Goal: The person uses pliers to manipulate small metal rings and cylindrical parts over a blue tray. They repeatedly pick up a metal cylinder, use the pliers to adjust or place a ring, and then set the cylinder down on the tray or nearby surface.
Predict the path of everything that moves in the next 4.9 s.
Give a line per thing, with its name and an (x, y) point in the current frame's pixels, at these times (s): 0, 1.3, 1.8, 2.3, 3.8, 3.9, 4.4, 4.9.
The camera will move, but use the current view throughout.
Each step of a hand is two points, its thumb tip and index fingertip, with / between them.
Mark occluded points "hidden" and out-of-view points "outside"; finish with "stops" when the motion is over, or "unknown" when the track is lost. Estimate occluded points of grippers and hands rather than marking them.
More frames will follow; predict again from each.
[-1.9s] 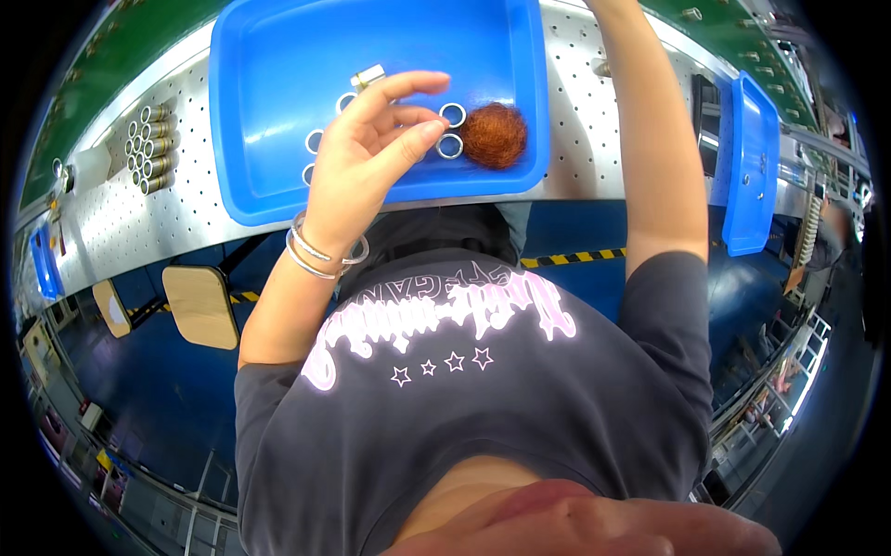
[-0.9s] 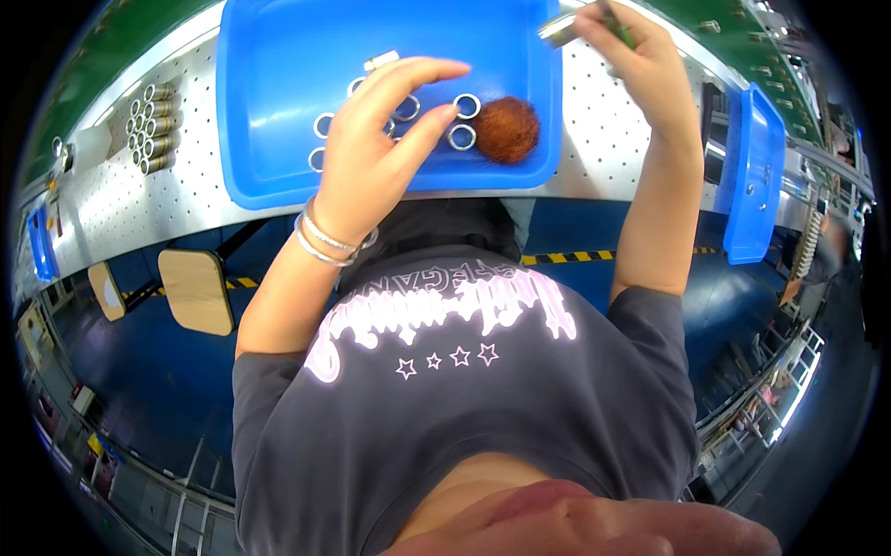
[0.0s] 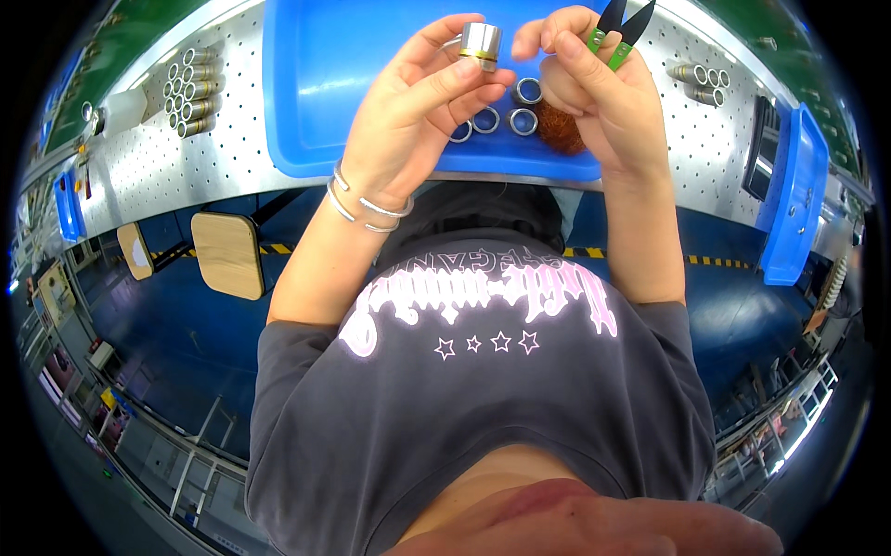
green-handled snips: (615, 33) (701, 32) (722, 22) (744, 12) (544, 59) (545, 59) (524, 33) (542, 47)
metal cylinder with yellow band: (480, 46) (491, 42) (506, 63) (478, 41) (467, 32) stops
left hand: (467, 63)/(477, 21) (461, 54)/(472, 16) (487, 73)/(490, 27) (452, 55)/(459, 12) (459, 49)/(445, 9) (459, 52)/(445, 11) (452, 51)/(446, 11) (442, 44)/(446, 9)
right hand: (553, 35)/(551, 34) (617, 2)/(620, 0) outside outside (517, 64)/(515, 40) (517, 64)/(515, 42) (515, 62)/(513, 44) (505, 60)/(510, 43)

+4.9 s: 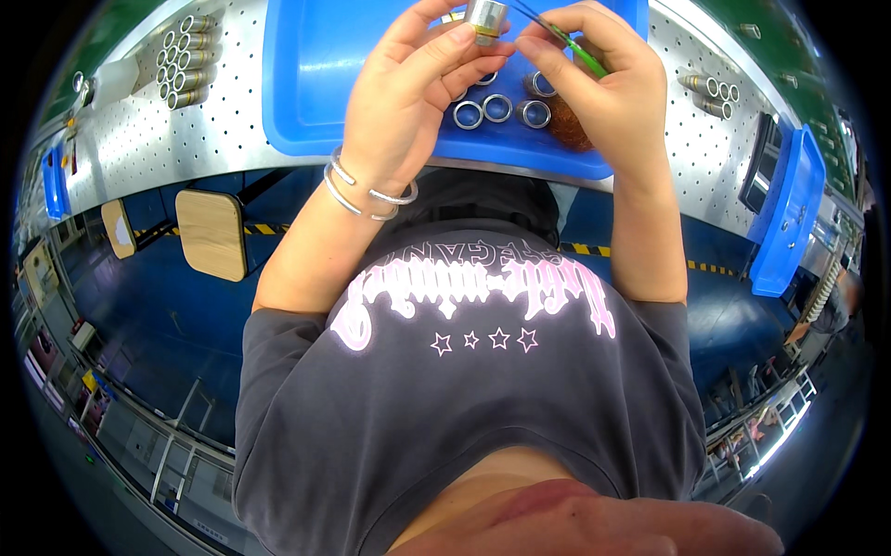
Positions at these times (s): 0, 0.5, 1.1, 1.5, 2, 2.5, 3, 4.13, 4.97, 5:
green-handled snips: (565, 40) (565, 40) (618, 56) (646, 27) (583, 62) (581, 63) (593, 63) (616, 65) (731, 67) (725, 84)
metal cylinder with yellow band: (484, 22) (491, 30) (518, 46) (502, 24) (492, 19) (505, 44) (485, 20) (519, 35) hidden hidden
left hand: (462, 26)/outside (485, 48)/(487, 6) (500, 56)/(513, 25) (505, 44)/(501, 10) (494, 41)/outside (493, 55)/(511, 41) (486, 38)/(474, 6) (519, 59)/(516, 2) (470, 48)/(489, 16) (479, 46)/(501, 16)
right hand: (525, 49)/(533, 32) (529, 45)/(534, 25) (574, 52)/(585, 30) (599, 31)/(622, 6) (557, 62)/(565, 37) (537, 68)/(545, 39) (556, 64)/(560, 35) (568, 52)/(564, 30) (711, 53)/(719, 56) (710, 66)/(719, 70)

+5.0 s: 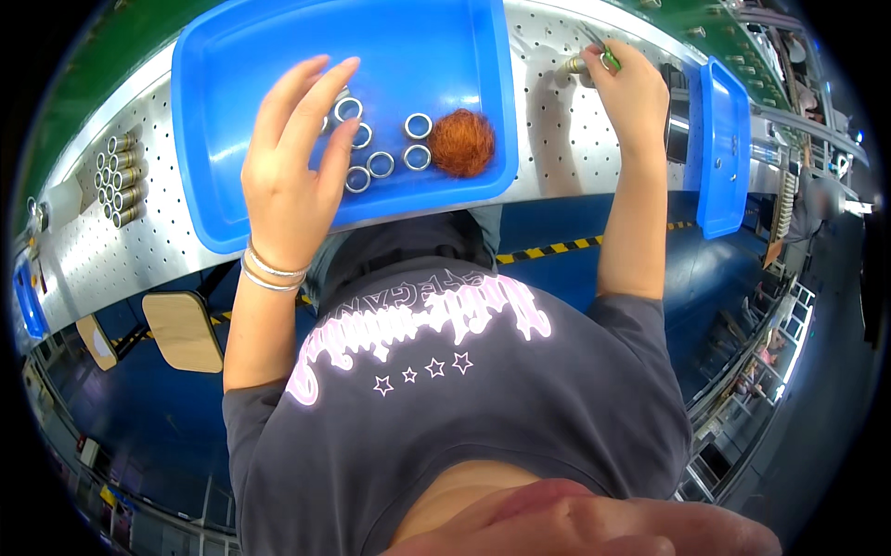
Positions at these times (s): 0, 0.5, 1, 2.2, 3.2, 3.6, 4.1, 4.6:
green-handled snips: (606, 54) (532, 78) (411, 133) (505, 79) (560, 21) (529, 20) (601, 3) outside
metal cylinder with yellow band: (576, 64) (468, 90) (373, 111) (355, 91) (390, 111) (392, 119) (361, 100) (373, 111)
left hand: (344, 116)/(352, 83) (403, 138)/(415, 106) (385, 141)/(370, 83) (352, 110)/(348, 57) (375, 124)/(384, 76) (389, 137)/(389, 80) (360, 117)/(358, 66) (379, 125)/(376, 71)
right hand: (585, 42)/(597, 42) (492, 79)/(487, 75) (384, 133)/(379, 111) (445, 98)/(443, 68) (497, 28)/(475, 44) (470, 3)/(446, 25) outside outside

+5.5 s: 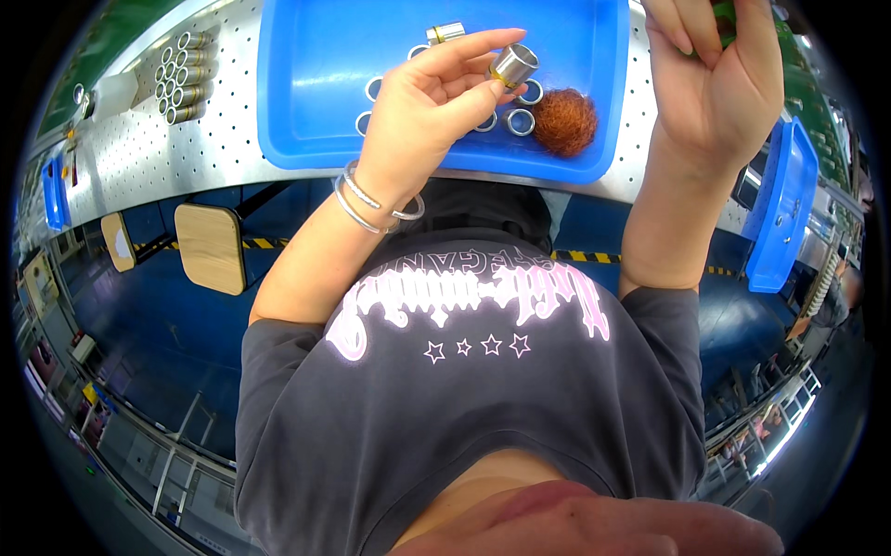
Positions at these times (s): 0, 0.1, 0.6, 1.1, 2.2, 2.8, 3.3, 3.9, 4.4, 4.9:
green-handled snips: (727, 21) (712, 18) (557, 64) (557, 67) (574, 57) (566, 58) (603, 59) (552, 68) (555, 72) (680, 52)
metal cylinder with yellow band: (511, 68) (501, 53) (472, 28) hidden (480, 36) (478, 40) (487, 50) (470, 30) (476, 36) hidden
left hand: (501, 81)/(508, 32) (491, 71)/(496, 23) (460, 44)/(453, 3) unknown

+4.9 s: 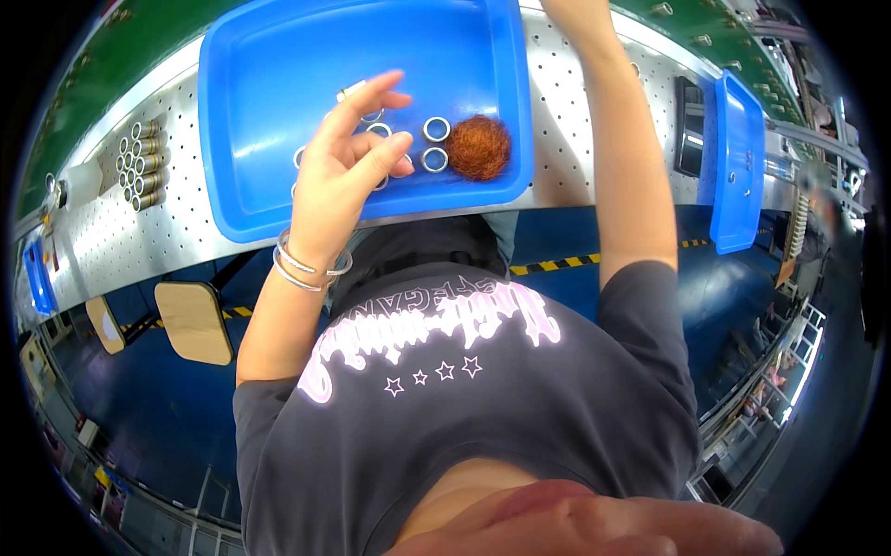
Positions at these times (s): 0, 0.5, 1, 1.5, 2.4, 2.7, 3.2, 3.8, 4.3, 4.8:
green-handled snips: (572, 48) (647, 26) (649, 109) (507, 112) (469, 111) (526, 101) (512, 114) (542, 72) (577, 49) (606, 35)
metal cylinder with yellow band: (612, 93) (612, 93) (609, 97) (427, 127) (396, 109) (385, 101) (394, 103) (408, 106) (403, 105) (425, 125)
left hand: (407, 135)/(399, 85) (395, 156)/(410, 126) (430, 156)/(447, 134) (403, 142)/(418, 98) (397, 133)/(390, 79) (379, 120)/(379, 77) (380, 120)/(379, 73) (396, 125)/(400, 79) (389, 121)/(393, 77) (420, 144)/(418, 87)
right hand: outside (620, 17)/(617, 22) (616, 99)/(621, 97) (451, 128)/(447, 114) (416, 123)/(414, 121) (458, 115)/(452, 114) (449, 128)/(442, 118) (474, 94)/(472, 88) (505, 59)/(490, 62) outside/(455, 10)

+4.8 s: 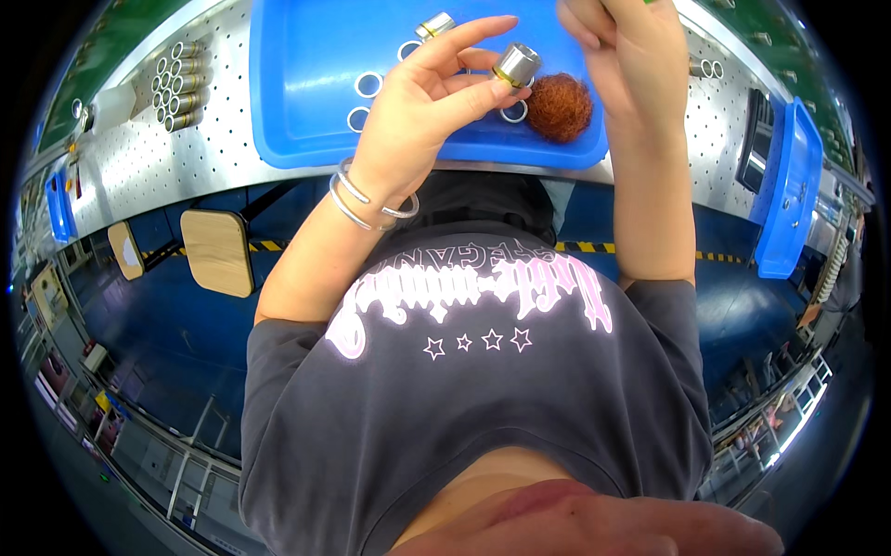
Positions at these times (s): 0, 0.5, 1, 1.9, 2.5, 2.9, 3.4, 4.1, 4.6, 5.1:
green-handled snips: (727, 27) (746, 27) (743, 12) (558, 21) (548, 46) (548, 50) (552, 47) (538, 36) (576, 24) (532, 32)
metal cylinder with yellow band: (515, 68) (486, 43) (507, 60) (485, 43) (461, 20) (467, 25) (462, 30) (452, 28) stops
left hand: (509, 86)/(512, 28) (478, 59)/(481, 13) (504, 79)/(506, 27) (472, 57)/(470, 18) (456, 35)/outside (465, 45)/outside (453, 45)/outside (456, 50)/(439, 2) (458, 51)/outside (442, 38)/outside

